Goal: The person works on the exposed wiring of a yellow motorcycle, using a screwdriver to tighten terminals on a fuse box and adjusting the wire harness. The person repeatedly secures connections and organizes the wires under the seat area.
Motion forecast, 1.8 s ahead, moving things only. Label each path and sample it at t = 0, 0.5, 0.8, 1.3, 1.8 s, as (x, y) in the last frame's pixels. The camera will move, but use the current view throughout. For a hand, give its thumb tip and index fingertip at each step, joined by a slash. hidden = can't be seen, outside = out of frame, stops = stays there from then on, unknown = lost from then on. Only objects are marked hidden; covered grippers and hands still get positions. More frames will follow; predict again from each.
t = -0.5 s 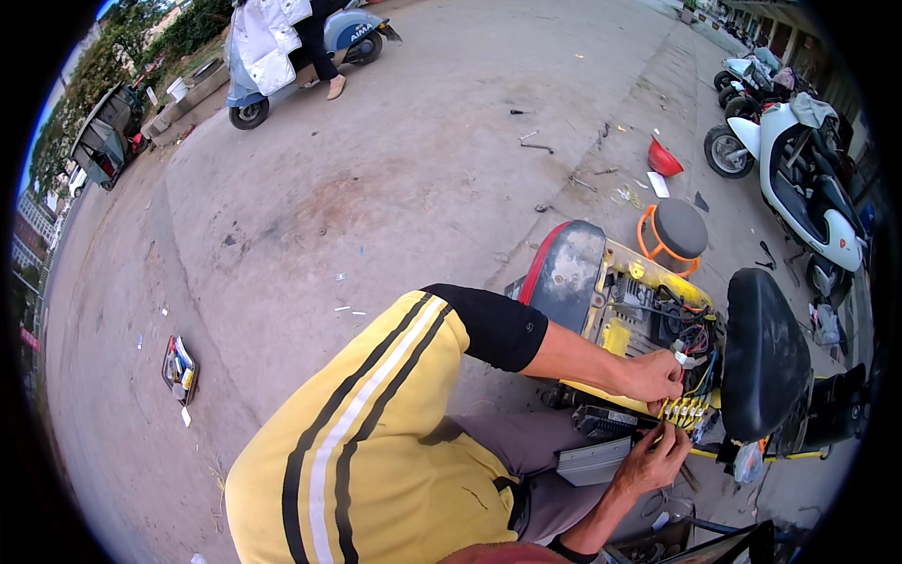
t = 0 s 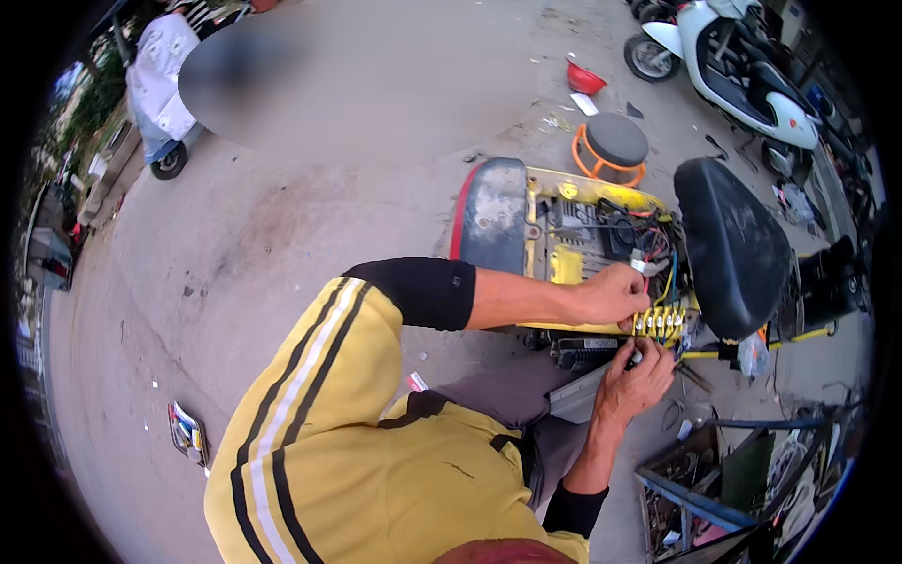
yellow terminal block: (658, 323) (649, 313) (630, 295) (602, 253) (607, 288)
left hand: (645, 304)/(637, 308) (632, 293)/(630, 298) (621, 275)/(619, 279) (606, 240)/(605, 232) (606, 270)/(604, 267)
right hand: (633, 341)/(642, 340) (625, 340)/(637, 336) (668, 413)/(678, 413) (571, 440)/(573, 437) (569, 439)/(572, 438)

